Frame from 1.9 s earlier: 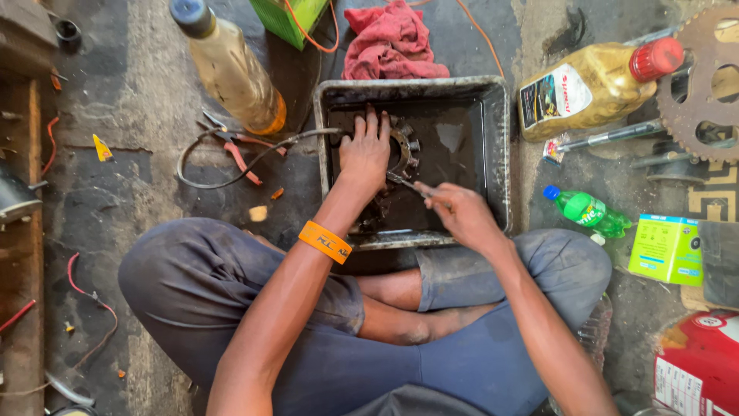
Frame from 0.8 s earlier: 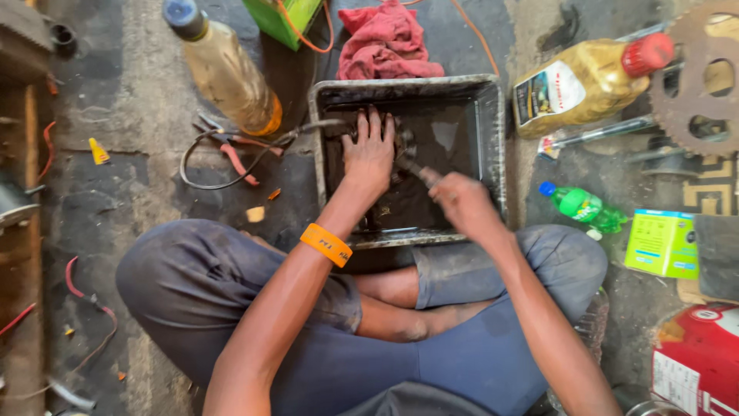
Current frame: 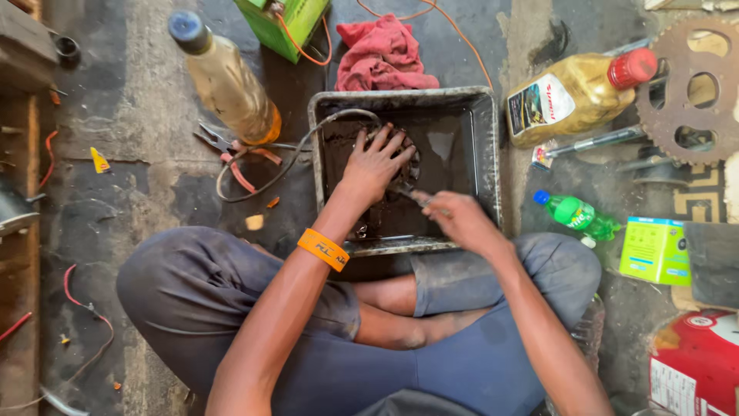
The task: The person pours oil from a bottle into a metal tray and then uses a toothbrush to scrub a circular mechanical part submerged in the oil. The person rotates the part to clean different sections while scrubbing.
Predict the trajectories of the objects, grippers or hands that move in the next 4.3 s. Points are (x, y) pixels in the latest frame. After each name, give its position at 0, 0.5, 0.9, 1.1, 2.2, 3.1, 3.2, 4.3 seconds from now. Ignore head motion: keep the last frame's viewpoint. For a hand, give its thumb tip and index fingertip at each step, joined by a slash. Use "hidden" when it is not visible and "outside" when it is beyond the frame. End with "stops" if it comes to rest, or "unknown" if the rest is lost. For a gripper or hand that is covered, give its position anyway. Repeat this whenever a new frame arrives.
circular stator with black cable: (396, 165) (393, 168) (394, 165) (391, 166) (387, 165) (381, 160) (380, 161) (403, 178)
toothbrush: (425, 200) (437, 192) (428, 198) (438, 185) (442, 196) (410, 197) (430, 179) (444, 218)
left hand: (382, 175)/(413, 143) (383, 177)/(412, 146) (383, 180)/(410, 144) (383, 180)/(409, 142) (375, 170)/(382, 130) (360, 163)/(368, 132) (359, 164)/(367, 131) (372, 166)/(375, 163)
right hand: (434, 210)/(429, 205) (445, 201)/(442, 198) (434, 207)/(430, 205) (445, 200)/(439, 182) (451, 208)/(443, 190) (428, 207)/(419, 202) (439, 194)/(426, 179) (452, 224)/(442, 213)

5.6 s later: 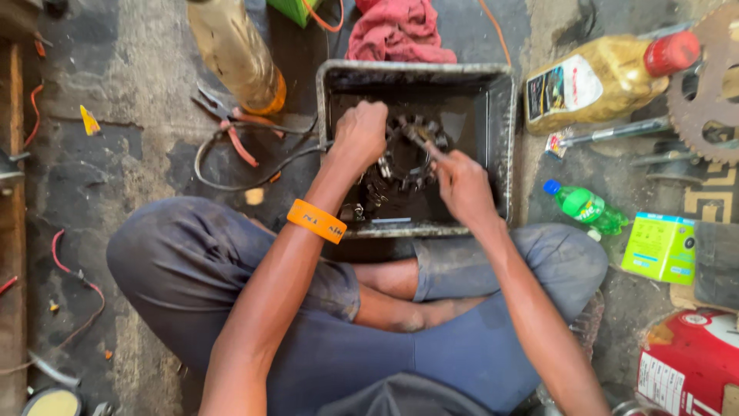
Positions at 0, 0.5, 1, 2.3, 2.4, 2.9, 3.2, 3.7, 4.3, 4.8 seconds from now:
toothbrush: (433, 151) (420, 163) (420, 176) (414, 170) (420, 166) (418, 166) (421, 167) (449, 202) (442, 155) (439, 151)
left hand: (373, 129)/(376, 124) (371, 130)/(375, 123) (374, 128)/(374, 118) (373, 130)/(375, 118) (372, 132)/(374, 119) (373, 129)/(379, 115) (374, 130)/(381, 117) (386, 126)/(394, 114) (387, 130)/(388, 120) (384, 129)/(385, 123)
right hand: (432, 169)/(424, 164) (428, 176)/(419, 156) (428, 184)/(416, 165) (423, 183)/(415, 160) (429, 177)/(420, 165) (422, 183)/(412, 158) (430, 179)/(419, 159) (454, 212)/(446, 199) (444, 171)/(434, 156) (444, 172)/(436, 161)

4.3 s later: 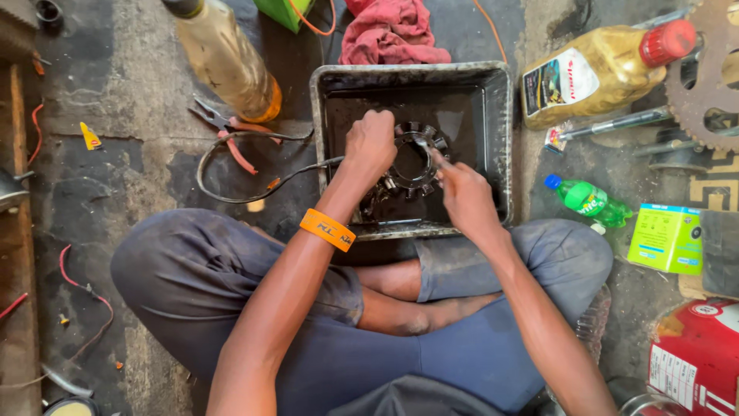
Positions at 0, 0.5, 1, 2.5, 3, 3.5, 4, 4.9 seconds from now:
circular stator with black cable: (411, 159) (413, 164) (413, 164) (391, 153) (393, 155) (396, 159) (395, 155) (397, 142)
toothbrush: (441, 163) (438, 159) (425, 179) (444, 174) (442, 176) (446, 168) (447, 167) (430, 182)
left hand: (386, 140)/(387, 130) (383, 139)/(384, 133) (387, 143)/(386, 134) (370, 140)/(375, 113) (380, 133)/(390, 121) (390, 137)/(398, 131) (377, 135)/(375, 134) (379, 128)/(372, 131)
right hand: (444, 178)/(433, 164) (444, 179)/(436, 169) (432, 189)/(428, 189) (445, 186)/(439, 186) (447, 187)/(441, 185) (453, 181)/(445, 165) (457, 186)/(449, 170) (444, 191)/(437, 179)

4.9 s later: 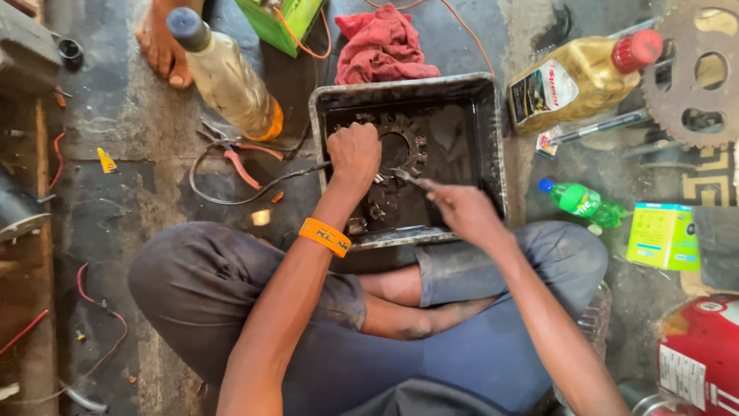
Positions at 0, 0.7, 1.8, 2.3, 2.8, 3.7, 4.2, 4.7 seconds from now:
toothbrush: (426, 186) (447, 175) (435, 181) (444, 174) (440, 202) (434, 179) (424, 190) (409, 194)
left hand: (374, 136)/(368, 140) (372, 141)/(370, 145) (389, 141)/(386, 141) (377, 135)/(383, 131) (361, 144)/(359, 143) (369, 136)/(370, 131) stops
right hand: (440, 193)/(432, 182) (454, 187)/(446, 184) (441, 195)/(434, 193) (452, 187)/(450, 183) (442, 208)/(441, 201) (443, 194)/(426, 181) (440, 200)/(430, 198) (420, 206)/(403, 190)

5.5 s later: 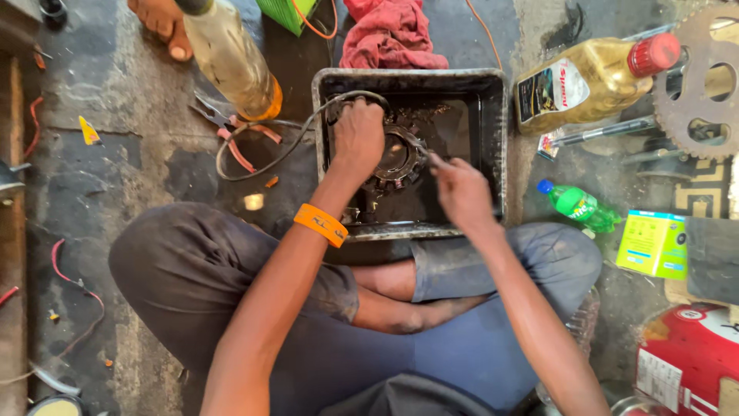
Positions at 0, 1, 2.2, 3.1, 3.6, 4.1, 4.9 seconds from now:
circular stator with black cable: (391, 153) (404, 156) (403, 161) (412, 152) (432, 168) (409, 157) (407, 148)
toothbrush: (438, 162) (416, 169) (425, 168) (465, 204) (482, 203) (456, 194) (446, 201)
left hand: (376, 125)/(376, 120) (382, 128)/(379, 121) (376, 127)/(377, 126) (411, 178)/(412, 172) (434, 182)/(430, 164) (409, 121)/(406, 122) (397, 133)/(393, 109)
right hand: (439, 171)/(432, 162) (422, 179)/(411, 159) (430, 176)/(423, 157) (470, 215)/(465, 199) (484, 213)/(474, 197) (464, 203)/(459, 189) (458, 209)/(452, 197)

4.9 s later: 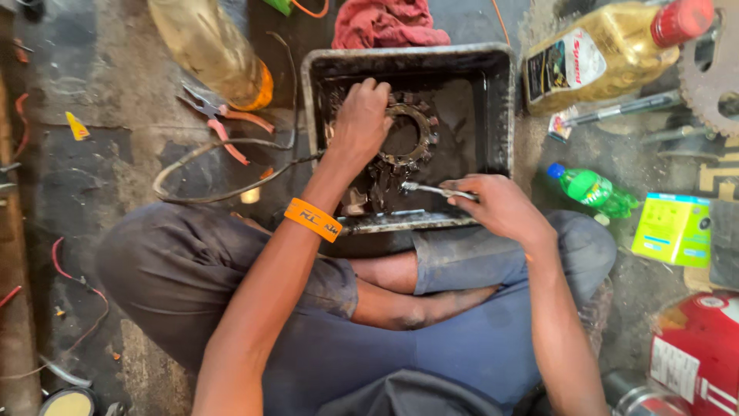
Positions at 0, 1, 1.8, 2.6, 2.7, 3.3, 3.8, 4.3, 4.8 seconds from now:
toothbrush: (442, 192) (450, 167) (436, 171) (412, 154) (412, 135) (417, 152) (417, 145) (413, 152) (407, 145)
left hand: (389, 119)/(385, 93) (381, 119)/(352, 108) (385, 116)/(353, 103) (360, 122)/(354, 114) stops
right hand: (454, 201)/(448, 187) (454, 183)/(448, 179) (431, 181)/(424, 163) (412, 161)/(411, 155) (420, 153)/(413, 136) (419, 155)/(414, 153) (424, 157)/(416, 139) (418, 162)/(410, 147) (418, 160)/(404, 137)

